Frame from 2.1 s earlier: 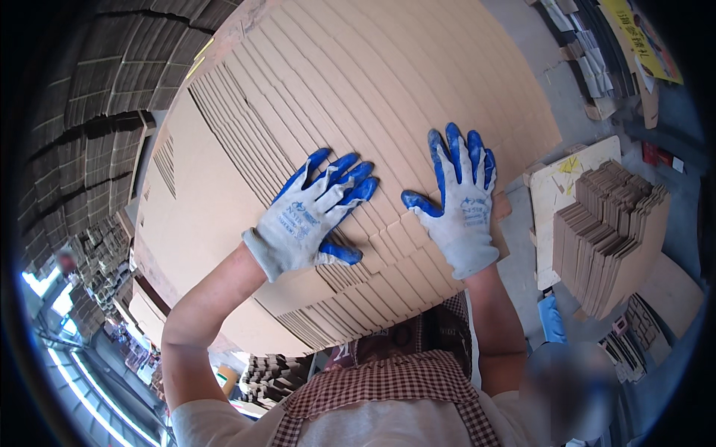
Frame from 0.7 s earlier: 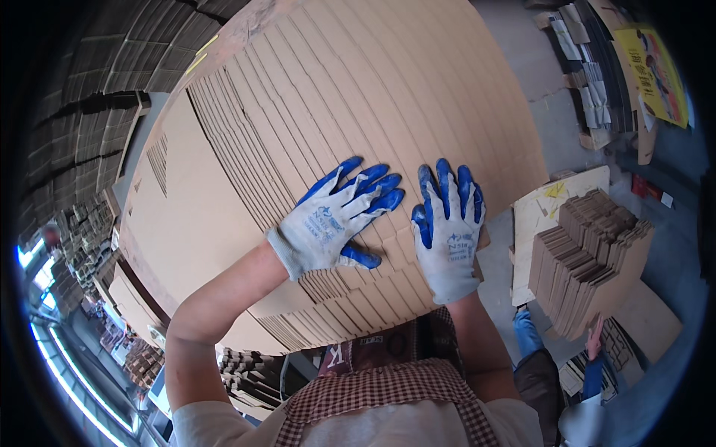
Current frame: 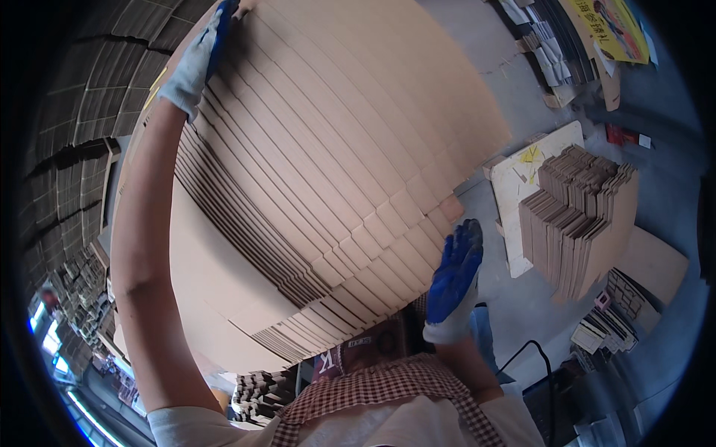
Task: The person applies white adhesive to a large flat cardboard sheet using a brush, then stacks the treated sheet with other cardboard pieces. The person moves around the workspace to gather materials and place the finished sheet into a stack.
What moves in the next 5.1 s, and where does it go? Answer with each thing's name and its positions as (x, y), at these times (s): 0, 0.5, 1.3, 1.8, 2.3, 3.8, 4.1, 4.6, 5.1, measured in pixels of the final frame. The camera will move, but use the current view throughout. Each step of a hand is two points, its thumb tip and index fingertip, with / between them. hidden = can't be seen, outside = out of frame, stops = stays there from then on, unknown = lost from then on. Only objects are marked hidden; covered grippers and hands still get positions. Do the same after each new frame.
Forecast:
fanned stack of flat cardboard sheets: (330, 151) (324, 150) (319, 156) (313, 157) (304, 166) (306, 171) (307, 172) (321, 167) (328, 162)
left hand: (222, 20)/(234, 4) (226, 1)/(245, 4) outside/(253, 9) (221, 2)/(246, 11) (184, 32)/(220, 23) (306, 289)/(315, 213) (304, 290)/(312, 216) (316, 287)/(314, 206) (319, 256)/(316, 192)
right hand: (475, 257)/(474, 226) (448, 254)/(430, 228) (441, 252)/(404, 241) (441, 260)/(401, 249) (421, 264)/(384, 252) (339, 225)/(350, 172) (341, 223)/(352, 170) (459, 184)/(485, 160) (456, 164)/(453, 150)

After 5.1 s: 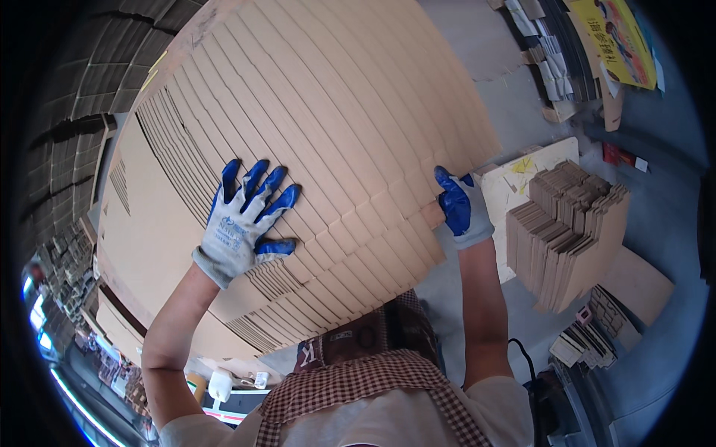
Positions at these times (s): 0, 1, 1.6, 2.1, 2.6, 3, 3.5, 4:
fanned stack of flat cardboard sheets: (313, 156) (289, 158) (281, 183) (289, 189) (291, 183) (290, 182) (279, 191) (280, 185)
left hand: (295, 249)/(297, 186) (254, 259)/(250, 197) (233, 235)/(239, 174) (232, 215)/(242, 167) (246, 207)/(239, 171) (251, 200)/(235, 173) (235, 217)/(236, 180) (263, 271)/(269, 204)
right hand: (441, 169)/(440, 153) (416, 211)/(426, 178) (318, 301)/(327, 282) (313, 297)/(323, 282) (320, 295)/(324, 282) (322, 290)/(328, 280) (306, 262)/(324, 241) (302, 240)/(320, 220)

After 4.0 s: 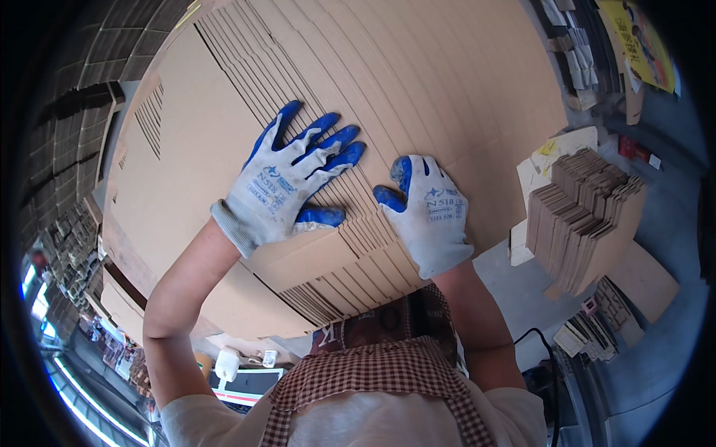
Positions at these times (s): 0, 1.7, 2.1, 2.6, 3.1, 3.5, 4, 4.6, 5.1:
fanned stack of flat cardboard sheets: (369, 129) (359, 132) (357, 132) (355, 133) (353, 129) (354, 130) (355, 133) (355, 132) (360, 128)
left hand: (348, 223)/(360, 147) (333, 259)/(344, 185) (360, 257)/(383, 182) (361, 262)/(378, 185) (363, 205)/(384, 186) (361, 201)/(378, 194) (356, 212)/(373, 198) (349, 217)/(369, 209) (355, 198)/(385, 185)
right hand: (382, 192)/(404, 172) (388, 186)/(410, 165) (385, 189)/(408, 165) (390, 187)/(412, 165) (390, 187)/(409, 165) (391, 190)/(409, 165) (391, 191)/(410, 166) (389, 189)/(406, 169) (406, 181)/(417, 170)

